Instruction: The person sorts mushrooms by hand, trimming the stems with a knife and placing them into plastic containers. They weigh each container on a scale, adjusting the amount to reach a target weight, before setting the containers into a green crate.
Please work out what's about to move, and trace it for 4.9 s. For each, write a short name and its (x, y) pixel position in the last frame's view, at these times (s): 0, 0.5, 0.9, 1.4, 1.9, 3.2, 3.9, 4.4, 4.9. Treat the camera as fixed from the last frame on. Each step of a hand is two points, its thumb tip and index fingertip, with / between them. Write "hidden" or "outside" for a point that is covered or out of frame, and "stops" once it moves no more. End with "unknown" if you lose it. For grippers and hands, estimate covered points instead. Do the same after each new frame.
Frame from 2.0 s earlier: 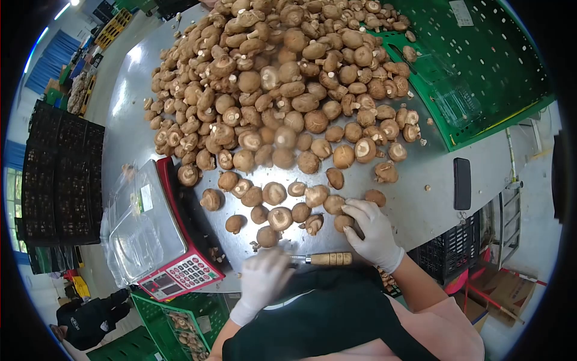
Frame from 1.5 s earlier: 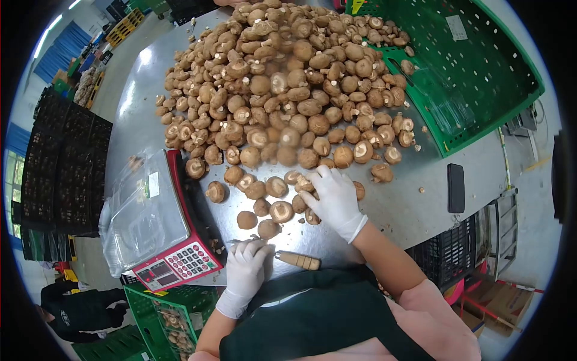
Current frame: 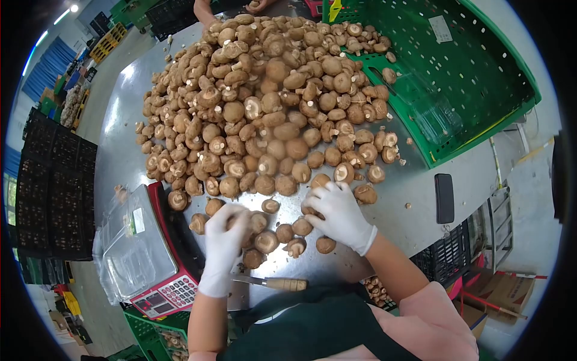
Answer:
small bunch of brown mushrooms: (242, 222) (263, 214) (234, 241) (230, 260) (120, 266) (127, 269) stops
brown mushroom: hidden hidden hidden hidden hidden (372, 198) (331, 244) (269, 271) (234, 264)
left hand: (248, 215)/(249, 216) (272, 225)/(264, 204) (225, 250)/(226, 222) (227, 271)/(217, 242) (108, 274)/(100, 258) (293, 287)/(303, 273) (320, 267)/(323, 234) (287, 278)/(276, 250) (216, 251)/(245, 253)
right hand: (310, 216)/(307, 208) (312, 198)/(310, 189) (266, 189)/(254, 184) (251, 229)/(232, 228) (125, 278)/(116, 270) (371, 209)/(376, 187) (334, 246)/(327, 230) (285, 274)/(279, 266) (354, 230)/(359, 230)

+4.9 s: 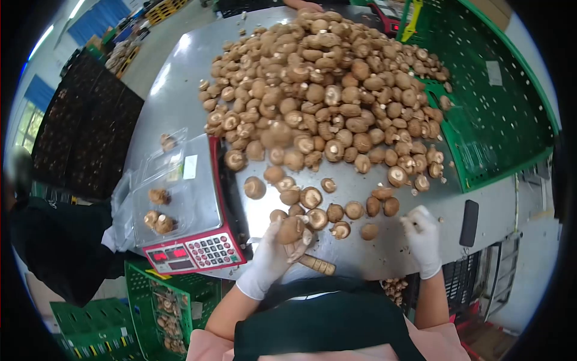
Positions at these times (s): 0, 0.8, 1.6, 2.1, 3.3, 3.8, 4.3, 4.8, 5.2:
knife with wooden handle: (304, 259) (304, 259) (304, 259) (304, 259) (304, 259) (304, 259) (304, 259) (304, 259) (322, 273)
large handful of brown mushrooms: (325, 212) (325, 212) (325, 212) (324, 212) (438, 284) hidden hidden hidden hidden
brown mushroom: hidden hidden hidden hidden hidden (412, 177) (428, 253) hidden hidden
left hand: (275, 213)/(303, 221) (373, 253)/(376, 233) (305, 270)/(315, 256) (307, 240)/(284, 191) (413, 315)/(446, 280) (290, 183)/(287, 157) (317, 179)/(317, 158) (313, 277)/(324, 256) (312, 274)/(322, 264)
right hand: (401, 223)/(406, 224) (393, 278)/(397, 253) (381, 201)/(388, 182) (360, 211)/(365, 194) (447, 286)/(451, 269) (374, 180)/(374, 168) (422, 258)/(429, 247) (395, 198)/(397, 181) (310, 149)/(307, 130)

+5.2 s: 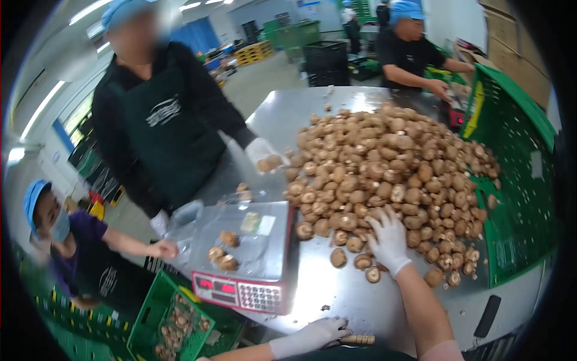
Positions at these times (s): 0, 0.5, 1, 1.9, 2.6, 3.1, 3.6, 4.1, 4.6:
knife with wooden handle: (346, 339) (351, 320) (322, 300) stops
brown mushroom: hidden hidden hidden (374, 206) (341, 250) (356, 289) (404, 306) (445, 306) hidden
left hand: (338, 339)/(349, 332) (346, 322)/(351, 318) (355, 248)/(343, 217) (373, 219)/(374, 196) (328, 255)/(343, 239) (347, 299)/(353, 284) (376, 280)/(374, 281) (391, 222)/(394, 190) (409, 246)/(422, 230)
right hand: (369, 237)/(371, 221) (381, 278)/(383, 265) (365, 231)/(372, 208) (389, 269)/(392, 259) (357, 279)/(361, 256) (349, 299)/(354, 280) (410, 302)/(403, 294) (444, 299)/(441, 298) (451, 271)/(456, 261)

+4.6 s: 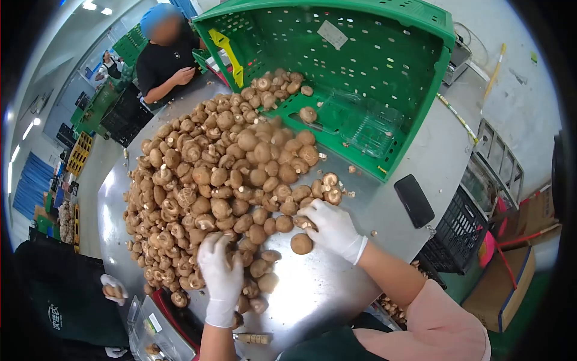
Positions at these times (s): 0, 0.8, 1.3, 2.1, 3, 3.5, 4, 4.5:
large brown mushroom: (230, 253) (288, 253) (272, 260) (309, 276) (209, 345) outside (155, 354) (155, 354)
brown mushroom: hidden hidden hidden hidden (238, 294) (155, 353) (166, 354) (166, 354)
left hand: (234, 255)/(227, 237) (302, 264)/(287, 243) (270, 269)/(261, 247) (316, 281)/(321, 269) (191, 358)/(189, 328) outside/(135, 356) (213, 353)/(193, 340) (260, 311)/(238, 294)
right hand: (308, 227)/(302, 216) (349, 248)/(347, 232) (314, 203)/(309, 197) (333, 231)/(321, 222) (234, 313)/(208, 286) (153, 358)/(140, 349) (234, 284)/(222, 267) (279, 274)/(269, 255)

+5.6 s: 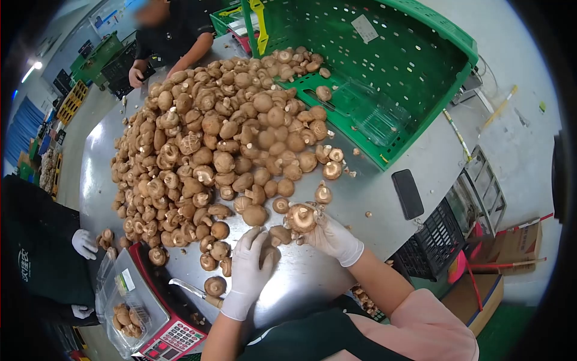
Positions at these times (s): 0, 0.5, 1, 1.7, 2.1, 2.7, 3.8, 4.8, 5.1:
clear plastic clamshell container: (124, 307) (124, 307) (124, 307) (124, 307) (124, 307) (124, 307) (124, 307) (127, 307) (111, 321)
handful of brown mushrooms: hidden (257, 212) (246, 260) (202, 305) (112, 326) (95, 329) (115, 316) (115, 316) (110, 320)
handful of brown mushrooms: (302, 218) (316, 233) (288, 235) (231, 288) (114, 304) (107, 300) (110, 308) (126, 308) (121, 299)
left hand: (270, 256)/(265, 233) (262, 225)/(257, 205) (258, 263)/(254, 250) (176, 314)/(201, 295) (121, 335)/(100, 324) (92, 336)/(87, 322) (77, 311)/(81, 299) (101, 295)/(92, 286) (107, 341)/(94, 322)
right hand: (320, 211)/(289, 206) (309, 223)/(301, 225) (285, 245)/(273, 223) (210, 281)/(206, 289) (119, 320)/(105, 303) (91, 301)/(91, 302) (99, 315)/(100, 310) (150, 322)/(155, 313) (126, 295)/(136, 293)

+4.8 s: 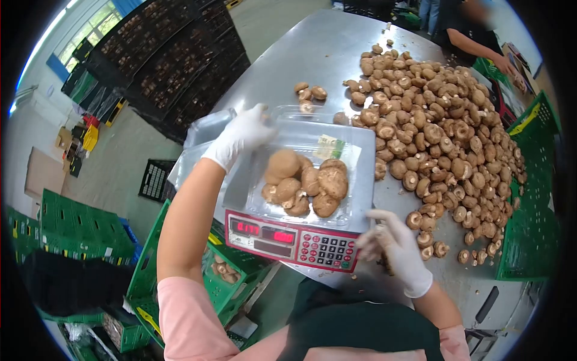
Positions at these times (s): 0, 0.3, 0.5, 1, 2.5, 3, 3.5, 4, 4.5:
clear plastic clamshell container: (307, 171) (314, 174) (317, 180) (309, 212) (203, 283) (203, 283) hidden hidden hidden
clear plastic clamshell container: (203, 140) (203, 140) (203, 140) (203, 140) (204, 156) (190, 165) (250, 137) (322, 157) (312, 158)
small bunch of brown mushrooms: (288, 196) (299, 196) (293, 195) (307, 222) hidden hidden hidden hidden hidden
brown mushroom: (325, 204) (339, 194) (336, 192) (345, 218) hidden hidden hidden hidden hidden
handful of brown mushrooms: (284, 164) (291, 167) (288, 168) (288, 203) hidden hidden hidden hidden hidden
handful of brown mushrooms: (333, 180) (340, 167) (335, 165) (348, 196) hidden hidden hidden hidden hidden
left hand: (273, 124)/(264, 105) (233, 174)/(261, 142) (258, 224)/(269, 195) (281, 263)/(256, 223) (217, 188)/(213, 180) (215, 194)/(217, 191) (259, 198)/(255, 198) (364, 128)/(366, 102) (303, 106)/(314, 73)
right hand: (375, 228)/(364, 218) (389, 183)/(363, 181) (366, 188)/(357, 171) (366, 230)/(360, 198) (395, 216)/(383, 205) (377, 184)/(365, 175) (466, 254)/(463, 241) (434, 213)/(439, 193) (396, 120)/(395, 115)

